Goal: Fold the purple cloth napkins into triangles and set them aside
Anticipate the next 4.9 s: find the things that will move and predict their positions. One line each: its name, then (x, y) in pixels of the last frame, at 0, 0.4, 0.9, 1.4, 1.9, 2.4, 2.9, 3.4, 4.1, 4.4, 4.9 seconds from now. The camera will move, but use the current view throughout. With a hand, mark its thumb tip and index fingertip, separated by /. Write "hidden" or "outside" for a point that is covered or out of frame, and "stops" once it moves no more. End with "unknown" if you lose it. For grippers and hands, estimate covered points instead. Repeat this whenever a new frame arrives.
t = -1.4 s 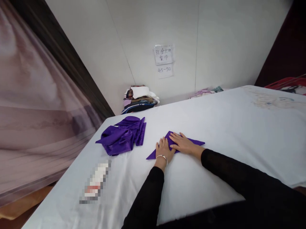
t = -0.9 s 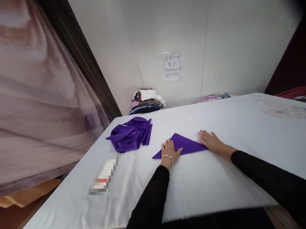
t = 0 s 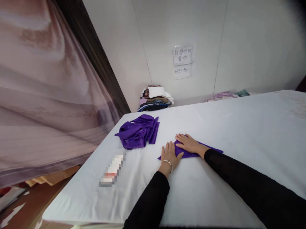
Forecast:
purple cloth napkin: (185, 150) (186, 152) (194, 155) (200, 165) (202, 158) (198, 156) (195, 156) stops
left hand: (182, 153)/(174, 144) (169, 154)/(167, 150) (175, 164)/(171, 156) (181, 162)/(181, 157) (185, 157)/(184, 153) (183, 158)/(182, 151) (183, 158)/(182, 151) (179, 157)/(179, 151) (179, 157)/(179, 151) (177, 158)/(177, 151) (172, 160)/(172, 154)
right hand: (176, 145)/(174, 138) (176, 145)/(174, 138) (186, 180)/(178, 160) (199, 182)/(189, 179) (202, 149)/(200, 148) (202, 146)/(201, 137) (201, 144)/(200, 136) (200, 143)/(198, 136) (199, 139)/(197, 132) (200, 139)/(198, 133) (200, 139)/(197, 140)

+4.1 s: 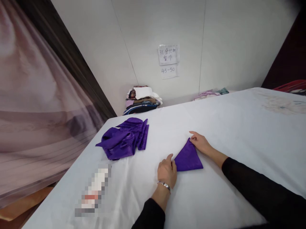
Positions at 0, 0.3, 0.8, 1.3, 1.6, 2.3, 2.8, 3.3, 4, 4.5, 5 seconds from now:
purple cloth napkin: (188, 158) (188, 158) (187, 158) (186, 157) (188, 162) (188, 162) (188, 162) (188, 157) (178, 152) stops
left hand: (172, 162)/(172, 155) (171, 163)/(170, 155) (165, 166)/(165, 159) (200, 166)/(189, 152) (202, 166)/(191, 150) (192, 178)/(177, 161) (188, 177)/(178, 160) (180, 163)/(182, 156) (170, 151)/(167, 145) (179, 158)/(178, 147) (181, 158)/(177, 145)
right hand: (191, 140)/(188, 132) (192, 139)/(189, 133) (191, 139)/(189, 140) (191, 138)/(189, 137) (180, 154)/(175, 144) (180, 149)/(176, 142) (179, 150)/(176, 143) (184, 144)/(178, 141) (190, 152)/(188, 148) (170, 160)/(166, 146) (177, 159)/(173, 143)

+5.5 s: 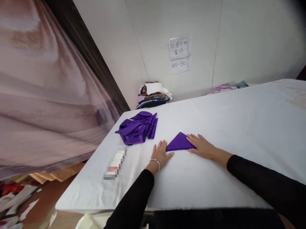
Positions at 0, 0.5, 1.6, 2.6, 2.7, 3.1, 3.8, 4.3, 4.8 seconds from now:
left hand: (172, 152)/(167, 142) (166, 150)/(167, 146) (190, 143)/(187, 134) (188, 145)/(186, 134) (187, 145)/(186, 134) (179, 144)/(176, 136) (190, 144)/(185, 135) (189, 145)/(184, 135) (186, 147)/(183, 135)

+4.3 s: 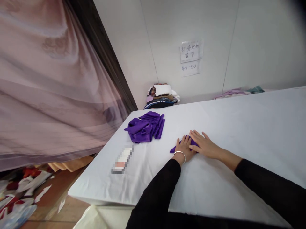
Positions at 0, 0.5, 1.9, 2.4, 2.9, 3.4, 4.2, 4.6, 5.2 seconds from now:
left hand: (197, 149)/(192, 138) (194, 150)/(190, 138) (194, 150)/(187, 140) (190, 153)/(183, 141) (190, 154)/(183, 141) (184, 156)/(177, 144) (195, 151)/(187, 140) unknown
right hand: (191, 147)/(189, 133) (185, 147)/(183, 136) (194, 154)/(191, 141) (198, 152)/(195, 138) (185, 150)/(183, 139) unknown

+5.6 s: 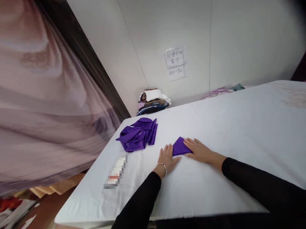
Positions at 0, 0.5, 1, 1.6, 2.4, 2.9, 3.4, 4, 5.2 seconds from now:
left hand: (180, 156)/(172, 146) (192, 148)/(186, 138) (183, 156)/(176, 145) unknown
right hand: (186, 155)/(182, 142) (187, 154)/(183, 140) (188, 155)/(184, 142) (173, 152)/(171, 141) (188, 154)/(184, 142) (189, 154)/(184, 142) (191, 153)/(188, 142) (193, 148)/(189, 140) (169, 144)/(169, 137)

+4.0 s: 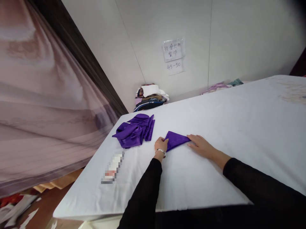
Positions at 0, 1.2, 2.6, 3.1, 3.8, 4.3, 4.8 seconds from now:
left hand: (168, 139)/(167, 141) (174, 147)/(169, 140) (177, 140)/(170, 134) (169, 150)/(163, 144) (163, 162)/(163, 156) (161, 159)/(163, 155) (164, 154)/(164, 151)
right hand: (188, 145)/(185, 136) (165, 141)/(165, 133) (179, 136)/(178, 130) (179, 138)/(178, 131) (188, 140)/(186, 136) stops

